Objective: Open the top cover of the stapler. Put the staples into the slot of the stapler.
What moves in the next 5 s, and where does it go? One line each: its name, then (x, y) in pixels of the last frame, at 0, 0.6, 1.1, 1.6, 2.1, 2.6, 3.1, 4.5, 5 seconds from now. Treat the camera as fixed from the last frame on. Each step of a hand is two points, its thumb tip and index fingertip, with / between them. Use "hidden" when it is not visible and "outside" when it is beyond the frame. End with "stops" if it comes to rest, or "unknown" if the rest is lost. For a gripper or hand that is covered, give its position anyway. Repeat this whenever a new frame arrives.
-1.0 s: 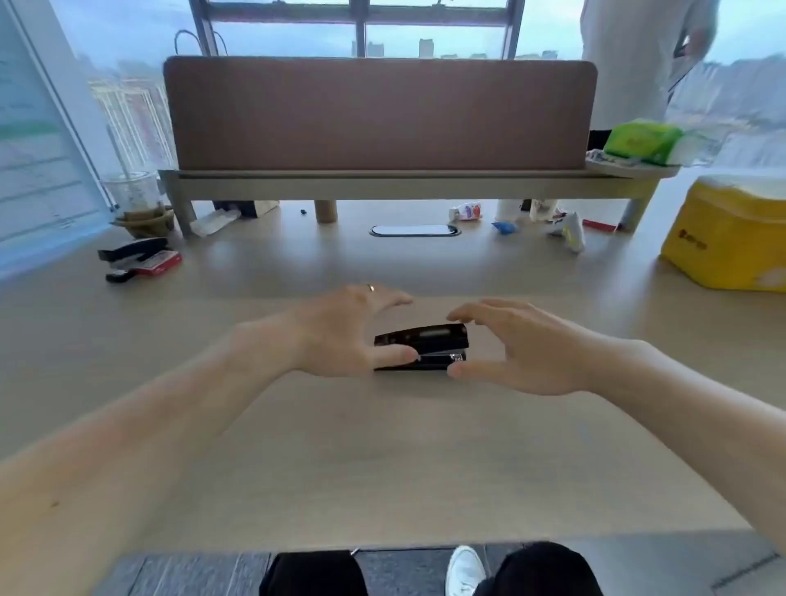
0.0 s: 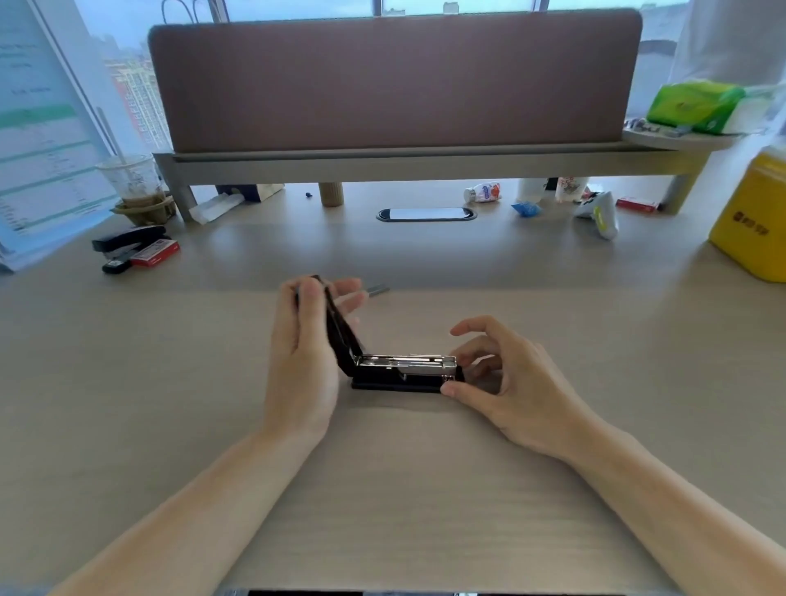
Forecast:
silver strip of staples: (377, 290) (377, 290) (377, 290) (383, 281) (409, 305) (414, 305) (413, 306) (429, 344) (433, 352)
left hand: (309, 283)/(335, 294) (348, 365)/(346, 358) (368, 288)/(364, 288) (368, 282)/(376, 271) (403, 310)/(410, 296) (410, 313)/(416, 304) (414, 316)/(416, 301) (413, 349)/(425, 342) (417, 354)/(430, 350)
right hand: (445, 387)/(452, 337) (448, 384)/(447, 355) (447, 376)/(450, 332) (436, 293)/(429, 294) (415, 315)/(416, 302) (420, 314)/(424, 306) (427, 303)/(426, 308) (441, 369)/(448, 357) (440, 369)/(449, 358)

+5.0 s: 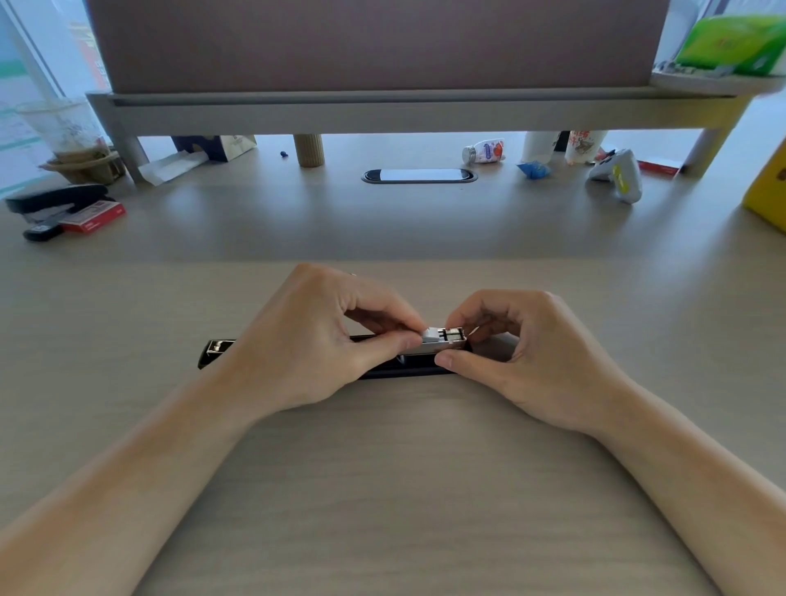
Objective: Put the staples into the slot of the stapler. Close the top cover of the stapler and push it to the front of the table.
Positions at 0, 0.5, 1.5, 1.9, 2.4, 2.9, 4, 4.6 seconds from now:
black stapler: (409, 360) (410, 360) (407, 351) (396, 353) (399, 354) (409, 345) (429, 357) (410, 344)
left hand: (410, 338)/(427, 332) (413, 344)/(431, 334) (398, 371)/(386, 317) (297, 377)/(312, 350) (401, 342)/(408, 273) (428, 360)/(435, 327) (452, 267)/(431, 321) (449, 273)/(423, 289)
right hand: (440, 356)/(451, 342) (440, 357)/(450, 342) (440, 354)/(449, 338) (441, 355)/(449, 342) (440, 355)/(450, 342) (441, 358)/(451, 346) (440, 359)/(453, 281) (435, 361)/(445, 291)

